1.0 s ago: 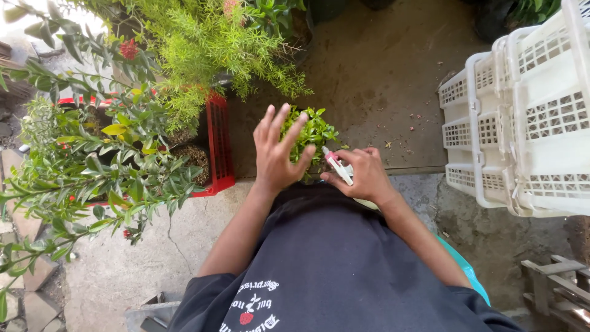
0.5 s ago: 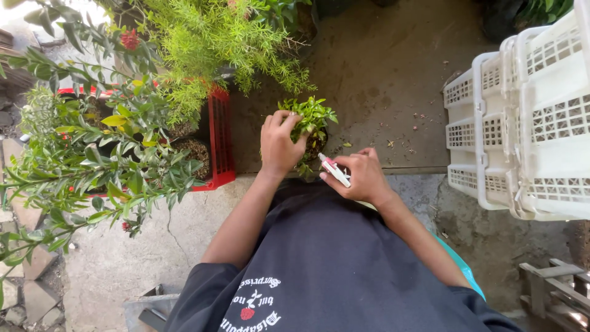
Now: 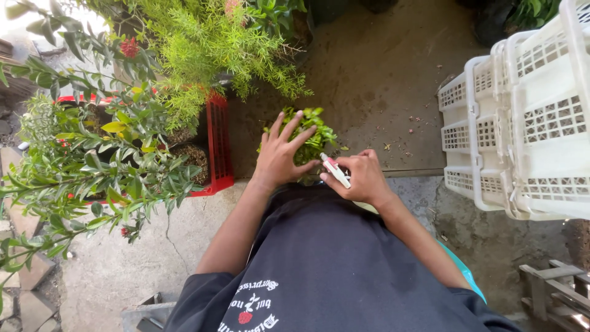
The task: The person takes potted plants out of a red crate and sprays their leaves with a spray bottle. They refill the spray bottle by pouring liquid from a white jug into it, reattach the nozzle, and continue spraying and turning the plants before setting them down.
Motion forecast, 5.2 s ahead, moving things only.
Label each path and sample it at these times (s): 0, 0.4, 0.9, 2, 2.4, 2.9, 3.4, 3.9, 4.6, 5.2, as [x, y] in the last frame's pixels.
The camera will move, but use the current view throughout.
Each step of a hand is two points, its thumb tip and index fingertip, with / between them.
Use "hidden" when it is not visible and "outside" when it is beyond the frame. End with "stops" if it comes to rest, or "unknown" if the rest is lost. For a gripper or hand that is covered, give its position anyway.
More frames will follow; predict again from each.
white spray bottle with pink nozzle: [345, 178] [346, 176] [350, 180] [347, 182] [347, 182] [342, 185] [342, 184] [341, 182] [349, 182] [360, 170]
left hand: [316, 161]/[315, 129] [293, 124]/[288, 124] [333, 142]/[330, 122] [293, 155]/[301, 136] [285, 131]/[282, 121] [318, 150]/[316, 114] [305, 134]/[283, 109] [284, 141]/[280, 142] [320, 138]/[317, 126] [296, 156]/[279, 127]
right hand: [322, 178]/[330, 169] [323, 175]/[330, 163] [329, 183]/[337, 169] [327, 182]/[334, 171] [323, 185]/[331, 175] [319, 190]/[328, 177] [321, 184]/[328, 173] [318, 185]/[326, 171] [328, 184]/[334, 168] [346, 164]/[351, 152]

